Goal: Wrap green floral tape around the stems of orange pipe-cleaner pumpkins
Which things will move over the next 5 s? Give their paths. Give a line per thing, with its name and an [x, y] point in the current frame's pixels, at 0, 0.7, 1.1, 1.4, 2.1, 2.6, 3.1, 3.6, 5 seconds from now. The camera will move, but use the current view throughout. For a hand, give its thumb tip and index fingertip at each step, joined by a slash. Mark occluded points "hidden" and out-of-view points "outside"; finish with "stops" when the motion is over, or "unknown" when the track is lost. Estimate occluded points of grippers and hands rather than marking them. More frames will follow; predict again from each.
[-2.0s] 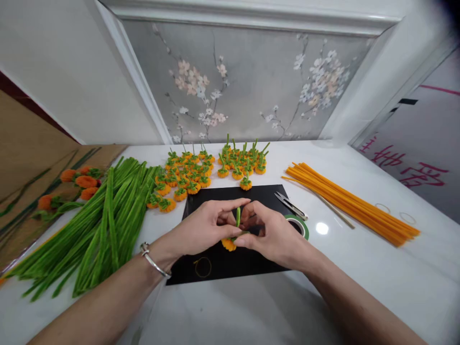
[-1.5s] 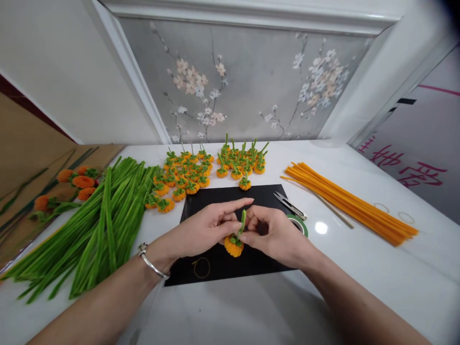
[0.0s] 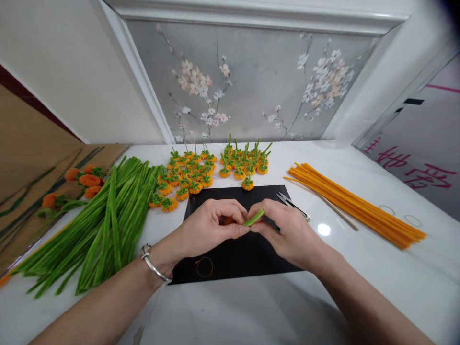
orange pipe-cleaner pumpkin with green stem: [230, 221] [244, 222] [237, 235] [241, 235] [244, 225] [238, 223] [236, 236] [234, 244] [234, 230]
left hand: [249, 230]/[244, 237] [245, 221]/[245, 233] [251, 224]/[242, 241] [250, 217]/[245, 240] [250, 221]/[253, 225] [261, 243]/[253, 208] [247, 228]/[246, 214] [253, 236]/[247, 222] [247, 217]/[242, 228]
right hand: [256, 222]/[251, 224] [256, 217]/[248, 224] [246, 228]/[246, 221] [253, 223]/[248, 223] [255, 216]/[253, 220] [253, 219]/[253, 225] [250, 221]/[248, 226] [251, 226]/[248, 232] [257, 212]/[245, 197]

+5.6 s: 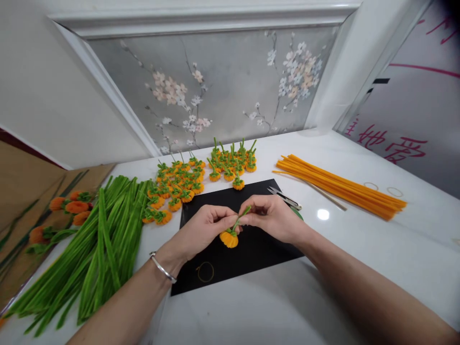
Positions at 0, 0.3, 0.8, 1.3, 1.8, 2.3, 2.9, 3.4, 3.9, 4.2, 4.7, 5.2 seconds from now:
orange pipe-cleaner pumpkin with green stem: [230, 237] [229, 229] [234, 237] [238, 240] [230, 250] [227, 245] [224, 240] [223, 239] [225, 245] [224, 244] [222, 224] [228, 237]
left hand: [241, 218]/[241, 232] [245, 228]/[245, 225] [243, 229]/[241, 200] [241, 232]/[246, 206] [246, 237]/[243, 218] [245, 232]/[240, 230] [239, 221]/[235, 229] [236, 222]/[236, 232] [237, 225]/[234, 236] [241, 222]/[237, 234] [240, 225]/[242, 216] [240, 224]/[237, 208]
right hand: [239, 222]/[239, 220] [242, 216]/[241, 219] [241, 219]/[243, 224] [240, 221]/[243, 229] [242, 226]/[235, 220] [245, 221]/[234, 224] [239, 226]/[232, 212] [244, 215]/[235, 220] [235, 231]/[233, 215] [241, 222]/[236, 219] [242, 213]/[243, 217] [245, 215]/[235, 215]

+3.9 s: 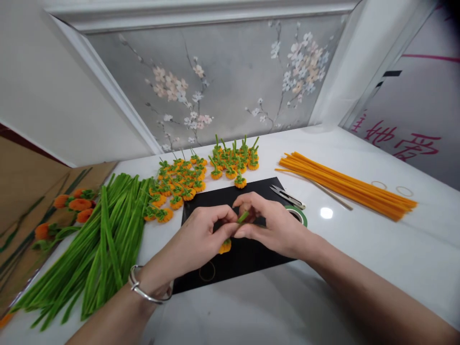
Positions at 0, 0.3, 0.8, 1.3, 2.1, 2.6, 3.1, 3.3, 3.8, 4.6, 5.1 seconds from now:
orange pipe-cleaner pumpkin with green stem: [226, 244] [225, 244] [223, 223] [229, 236] [225, 244] [225, 251] [219, 246] [217, 250] [218, 252] [225, 244] [229, 231]
left hand: [238, 224]/[236, 235] [243, 221]/[239, 233] [241, 224]/[243, 215] [242, 224]/[238, 207] [241, 229]/[244, 216] [240, 239]/[250, 219] [238, 234]/[246, 215] [238, 234]/[240, 217] [239, 229]/[241, 222] [245, 232]/[243, 216] [243, 222]/[243, 215]
right hand: [236, 230]/[234, 214] [243, 222]/[237, 218] [244, 212]/[244, 217] [246, 214]/[236, 214] [247, 218]/[241, 228] [244, 225]/[242, 237] [242, 227]/[243, 237] [243, 224]/[241, 233] [245, 224]/[242, 236] [244, 220]/[240, 229] [244, 212]/[243, 219]

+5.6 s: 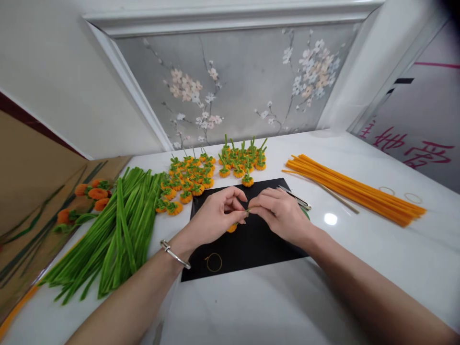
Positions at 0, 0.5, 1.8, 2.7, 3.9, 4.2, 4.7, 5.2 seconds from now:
orange pipe-cleaner pumpkin with green stem: [232, 226] [228, 228] [233, 233] [230, 232] [227, 239] [230, 236] [228, 235] hidden
left hand: [249, 214]/[248, 205] [248, 212]/[246, 211] [251, 216]/[250, 208] [251, 216]/[250, 208] [250, 218]/[251, 216] [255, 224]/[251, 214] [252, 218]/[247, 212] [251, 216]/[251, 223]
right hand: [252, 207]/[249, 211] [253, 208]/[248, 214] [256, 207]/[251, 213] [254, 209]/[250, 217] [252, 213]/[254, 223] [251, 214]/[254, 224] [254, 214]/[251, 217] [259, 214]/[252, 217]

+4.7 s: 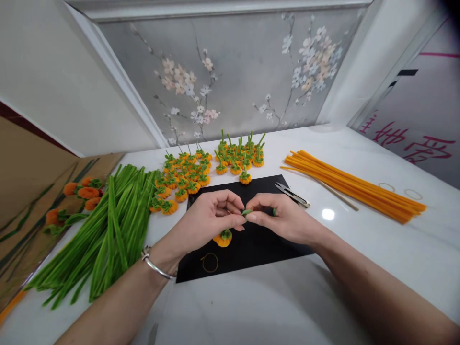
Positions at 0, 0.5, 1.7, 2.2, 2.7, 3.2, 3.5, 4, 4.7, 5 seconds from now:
orange pipe-cleaner pumpkin with green stem: [223, 237] hidden [213, 248] [197, 248] [195, 248] [195, 246] [197, 248] [195, 248] [214, 238] [219, 238]
metal thread snips: [293, 195] [293, 195] [232, 226] [231, 251] [231, 244] [230, 244] [231, 242] [237, 231] [283, 188] [293, 195]
left hand: [249, 218]/[243, 212] [247, 216]/[247, 223] [241, 217]/[231, 216] [230, 222]/[224, 222] [229, 220]/[222, 219] [228, 219]/[223, 217] [231, 221]/[228, 220] [230, 222]/[225, 220] [238, 210]/[234, 207] [241, 212]/[237, 200]
right hand: [251, 214]/[247, 217] [256, 214]/[249, 217] [239, 230]/[243, 248] [228, 230]/[227, 252] [231, 222]/[227, 245] [231, 227]/[223, 246] [232, 222]/[226, 246] [238, 211]/[234, 234] [286, 189]/[281, 185] [246, 208]/[244, 195]

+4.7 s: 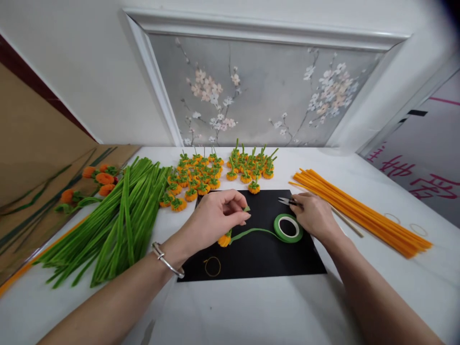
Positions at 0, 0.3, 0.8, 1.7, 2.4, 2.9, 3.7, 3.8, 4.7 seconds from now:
orange pipe-cleaner pumpkin with green stem: [225, 239] [230, 240] [239, 243] [243, 242] [241, 261] [235, 255] [242, 249] [242, 249] [230, 215]
metal thread snips: [292, 202] [311, 209] stops
left hand: [250, 215]/[246, 212] [254, 218]/[252, 206] [259, 221]/[253, 210] [265, 226]/[257, 207] [267, 239]/[271, 218] [260, 226]/[265, 205] [264, 234]/[264, 207] [265, 231]/[263, 205] [241, 196]/[243, 194]
right hand: [294, 203]/[289, 199] [260, 214]/[258, 202] [262, 215]/[261, 220] [264, 216]/[262, 221] [263, 234]/[262, 240] [267, 220]/[260, 213] [262, 219]/[259, 228] [264, 217]/[259, 226] [273, 209]/[260, 193]

